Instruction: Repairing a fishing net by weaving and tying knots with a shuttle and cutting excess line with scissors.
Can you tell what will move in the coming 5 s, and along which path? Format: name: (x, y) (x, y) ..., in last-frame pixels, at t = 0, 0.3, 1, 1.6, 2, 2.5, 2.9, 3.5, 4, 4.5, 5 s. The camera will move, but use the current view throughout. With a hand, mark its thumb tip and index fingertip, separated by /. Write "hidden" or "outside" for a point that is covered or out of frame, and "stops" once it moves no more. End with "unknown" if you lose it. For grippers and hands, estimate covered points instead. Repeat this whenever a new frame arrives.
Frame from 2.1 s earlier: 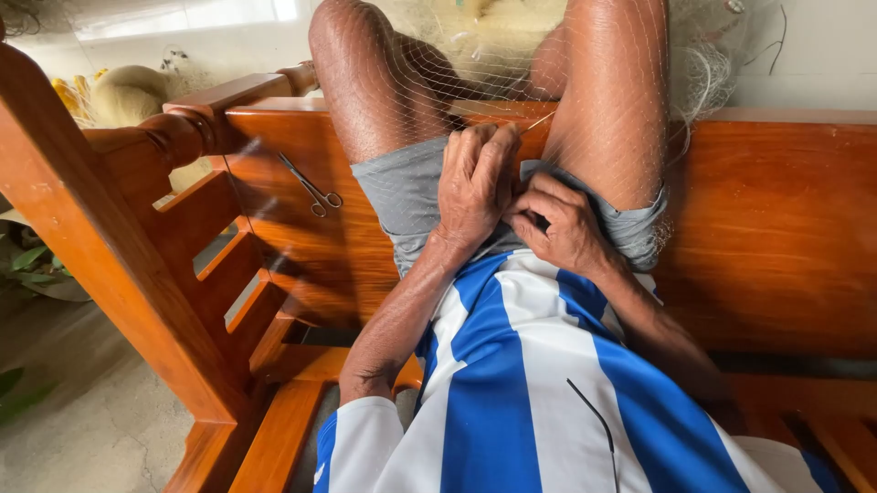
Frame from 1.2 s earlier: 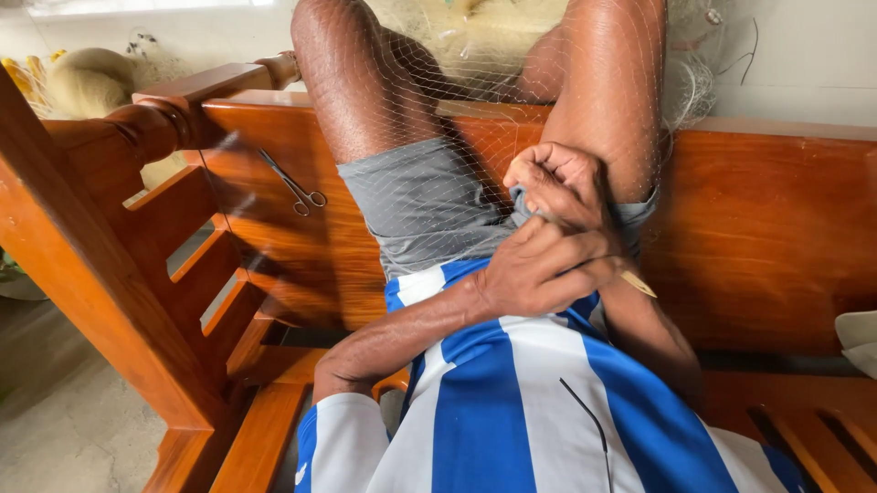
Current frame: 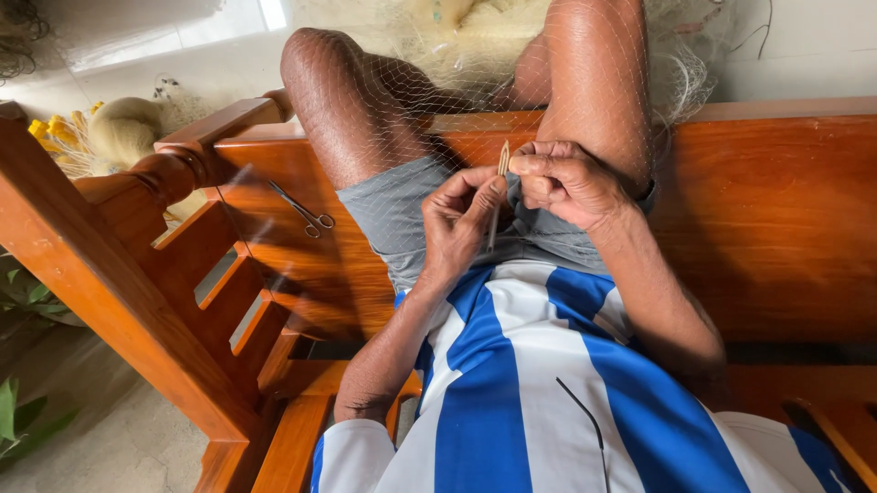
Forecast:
wooden netting shuttle: (499, 192) (506, 139) (577, 273) (613, 275) (580, 271) (421, 115) (428, 108) (455, 107) (485, 127) (490, 115) (496, 134)
translucent nylon fishing net: (486, 96) (489, 82) (478, 98) (459, 107) (469, 100) (460, 78) (458, 77) (473, 70) (466, 59) (477, 97) (477, 73)
left hand: (504, 178)/(503, 172) (504, 150)/(500, 122) (546, 283)/(568, 272) (611, 278)/(613, 282) (581, 273)/(593, 270) (432, 127)/(456, 113) (438, 120)/(458, 111) (443, 124)/(477, 112) (477, 121)/(502, 109) (488, 114)/(495, 104) (489, 131)/(500, 121)
right hand: (519, 164)/(515, 162) (516, 147)/(509, 137) (511, 157)/(509, 159) (511, 150)/(511, 159) (499, 145)/(500, 151) (499, 141)/(502, 149) (495, 142)/(499, 150) (510, 148)/(514, 154) (506, 130)/(511, 137) (557, 261)/(544, 288) (559, 119)/(554, 91)

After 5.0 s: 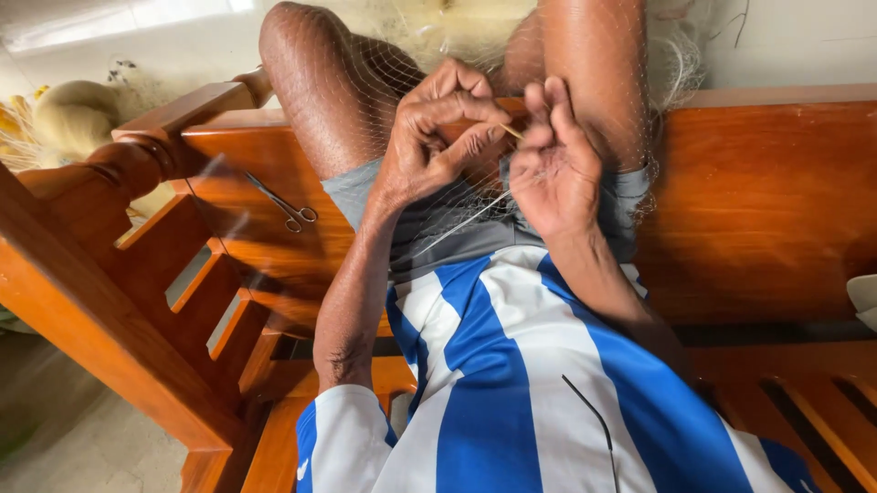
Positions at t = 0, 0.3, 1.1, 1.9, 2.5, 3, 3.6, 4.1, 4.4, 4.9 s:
wooden netting shuttle: (506, 127) (510, 137) (456, 244) (510, 266) (517, 194) (531, 191) (539, 188) (548, 190) (571, 189) (586, 239)
translucent nylon fishing net: (486, 62) (482, 65) (483, 123) (490, 131) (491, 130) (493, 128) (499, 118) (498, 119) (470, 105) (470, 88)
left hand: (498, 124)/(509, 114) (519, 171)/(520, 177) (444, 226)/(447, 218) (545, 248)/(556, 238) (512, 200)/(517, 183) (522, 196)/(521, 196) (523, 194)/(518, 173) (523, 206)/(527, 195) (586, 192)/(573, 190) (587, 260)/(599, 220)
right hand: (560, 111)/(555, 81) (568, 138)/(541, 113) (533, 170)/(527, 165) (527, 164)/(521, 157) (556, 179)/(540, 163) (553, 176)/(538, 162) (535, 182)/(533, 176) (528, 186)/(532, 181) (519, 204)/(533, 194) (527, 192)/(550, 201)

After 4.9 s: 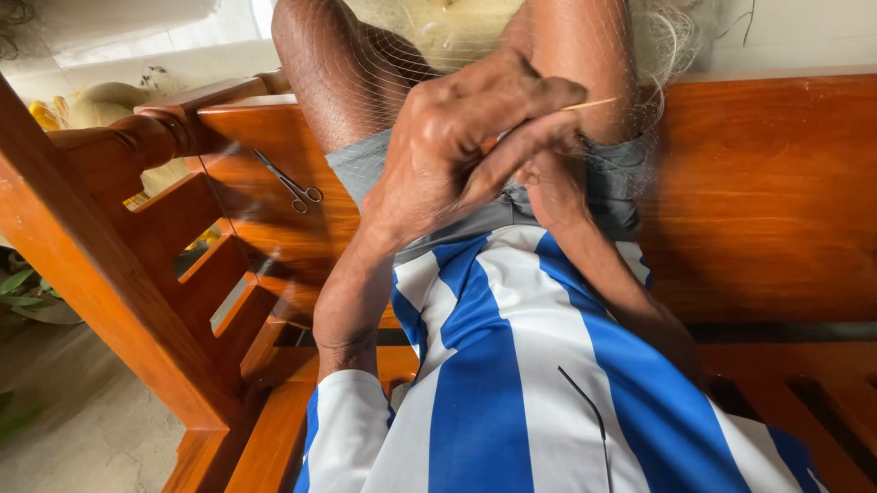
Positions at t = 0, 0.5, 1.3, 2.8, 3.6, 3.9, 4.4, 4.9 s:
wooden netting shuttle: (565, 110) (477, 130) (445, 106) (543, 142) (458, 118) (468, 117) (558, 140) (617, 136)
translucent nylon fishing net: (466, 41) (472, 67) (493, 80) (482, 70) (484, 67) (485, 68) (486, 66) (473, 78)
left hand: (566, 129)/(578, 92) (473, 136)/(483, 134) (426, 98)/(421, 87) (525, 170)/(544, 133) (477, 123)/(498, 120) (491, 130)/(505, 124) (552, 157)/(570, 125) (619, 140)/(608, 133)
right hand: (526, 149)/(549, 156) (534, 110)/(519, 129) (528, 139)/(535, 138) (537, 144)/(539, 142) (535, 142)/(539, 142) (532, 143)/(538, 143) (534, 152)/(531, 129) (544, 154)/(537, 157)

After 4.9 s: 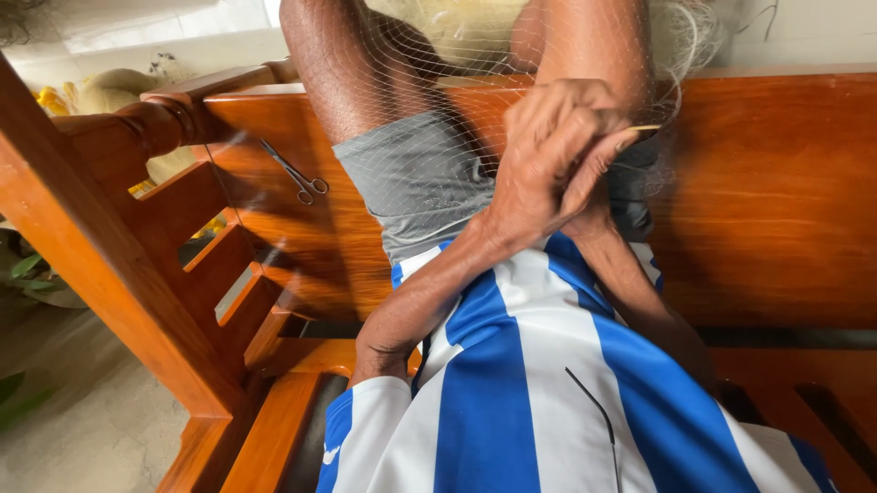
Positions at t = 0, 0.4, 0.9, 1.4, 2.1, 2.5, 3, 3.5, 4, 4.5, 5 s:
wooden netting shuttle: (630, 130) (557, 170) (485, 211) (426, 243) (608, 206) (601, 227) (680, 188) (616, 126) (624, 165) (632, 206) (696, 163)
small metal scissors: (296, 174) (296, 174) (296, 174) (296, 174) (296, 174) (296, 174) (296, 174) (273, 163) (308, 136) (582, 213) (548, 206)
translucent nylon fishing net: (480, 68) (488, 67) (472, 80) (455, 104) (454, 119) (474, 92) (473, 54) stops
left hand: (632, 135)/(620, 127) (456, 110)/(464, 89) (495, 129)/(504, 140) (512, 204)/(510, 159) (682, 210)/(686, 168) (662, 238)/(680, 223) (675, 218)/(667, 153) (278, 178)/(259, 175) (327, 162)/(324, 143) (543, 238)/(551, 239) (534, 253)/(551, 198)
right hand: (553, 148)/(545, 151) (538, 137)/(544, 140) (530, 124)/(530, 140) (545, 138)/(545, 123) (548, 171)/(541, 127) (568, 193)/(531, 187) (567, 167)/(535, 157) (582, 142)/(568, 140) (488, 188)/(472, 152) (592, 183)/(569, 171) (654, 158)/(627, 141)

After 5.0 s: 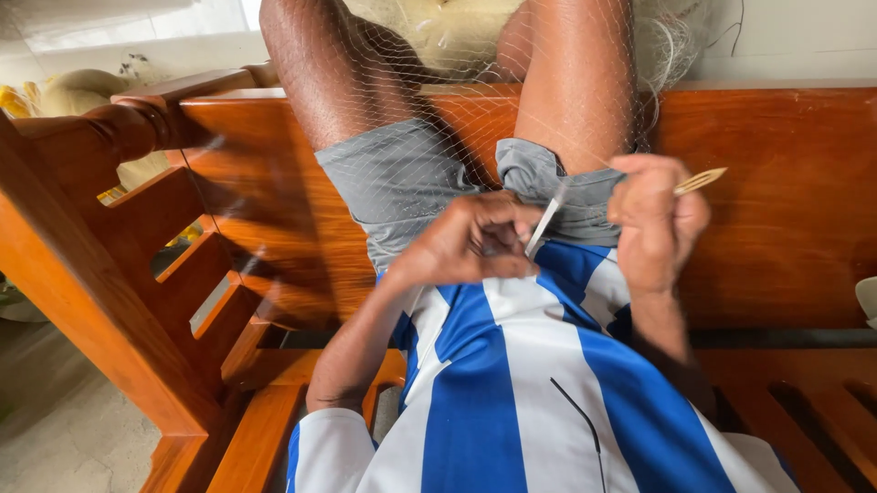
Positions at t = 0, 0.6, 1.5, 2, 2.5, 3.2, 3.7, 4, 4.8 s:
wooden netting shuttle: (685, 186) (715, 176) (733, 172) (710, 142) (478, 227) (512, 212) (583, 336) (570, 287) (408, 252)
small metal scissors: (544, 223) (510, 169) (503, 152) (263, 172) (293, 188) stops
left hand: (531, 269)/(548, 216) (493, 214)/(522, 177) (480, 192)/(507, 173) (286, 200)/(287, 198) (469, 227)/(471, 205) (511, 164)/(541, 177) (617, 327)/(604, 326) (586, 304)/(551, 308) (455, 257)/(448, 265)
right hand: (646, 181)/(620, 162) (698, 166)/(652, 181) (713, 160)/(687, 203) (687, 160)/(659, 140) (484, 252)/(484, 281) (649, 215)/(622, 202) (534, 284)/(536, 239) (578, 301)/(539, 293) (593, 279)/(575, 265)

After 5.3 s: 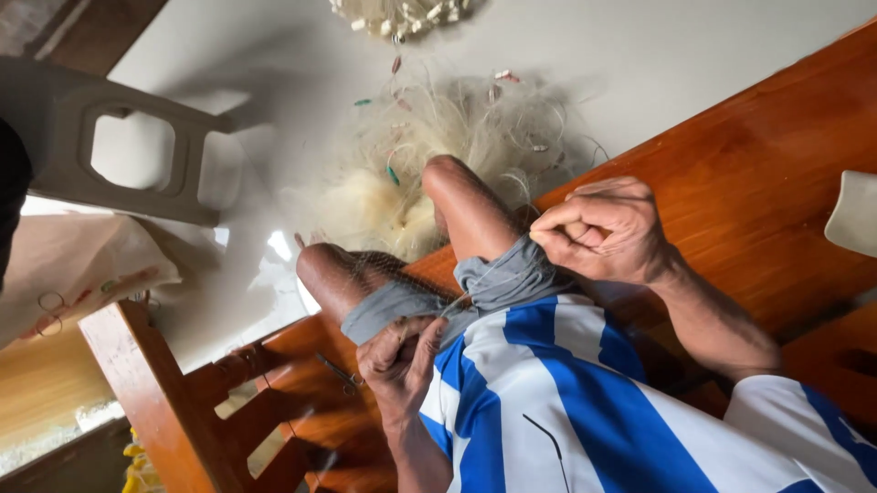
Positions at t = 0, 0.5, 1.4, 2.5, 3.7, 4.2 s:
wooden netting shuttle: (445, 310) (447, 309) (450, 309) hidden (412, 288) (388, 308)
translucent nylon fishing net: (404, 205) (404, 205) (404, 235) (416, 251) (415, 241) (415, 241)
left hand: (441, 323)/(437, 328) (392, 297)/(379, 292) (440, 313)/(444, 300) (447, 336)/(441, 316) (417, 301)/(406, 267) (380, 308)/(385, 306)
right hand: (532, 222)/(538, 229) (496, 273)/(493, 272) (464, 248)/(461, 243) (499, 212)/(493, 221) (414, 257)/(393, 255) (398, 308)/(380, 311)

